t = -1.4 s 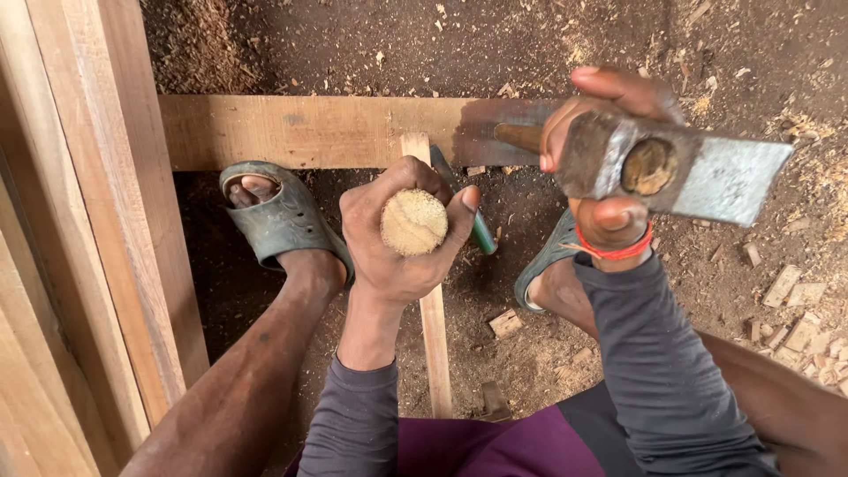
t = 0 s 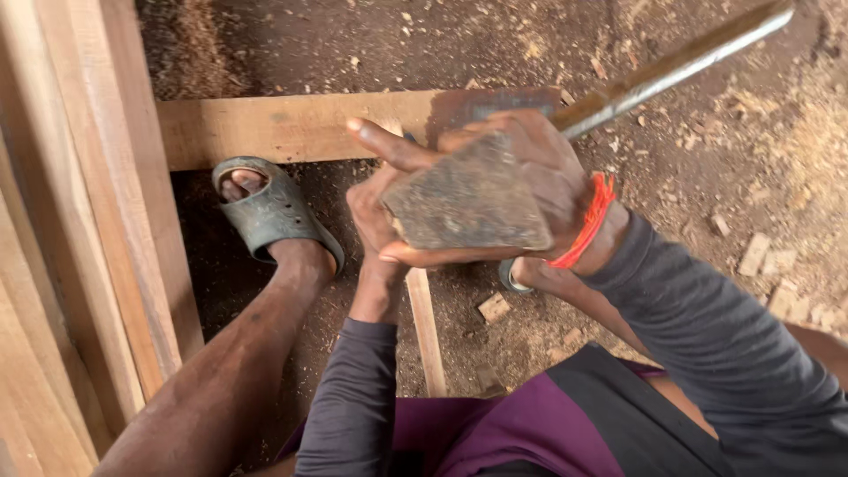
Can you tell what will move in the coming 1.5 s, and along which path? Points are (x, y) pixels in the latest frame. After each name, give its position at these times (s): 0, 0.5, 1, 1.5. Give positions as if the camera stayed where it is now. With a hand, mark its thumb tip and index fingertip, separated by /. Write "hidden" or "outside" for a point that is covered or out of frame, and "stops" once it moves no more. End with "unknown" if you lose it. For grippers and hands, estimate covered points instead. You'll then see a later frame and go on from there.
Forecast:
metal adze hammer with wooden handle: (474, 192) (456, 196) (437, 226) (556, 186)
left hand: (423, 179)/(421, 166) (392, 186)/(417, 171) (396, 183)/(401, 195) (421, 181)/(423, 176)
right hand: (405, 265)/(379, 127) (409, 274)/(382, 144) (396, 272)/(372, 167) (411, 255)/(400, 133)

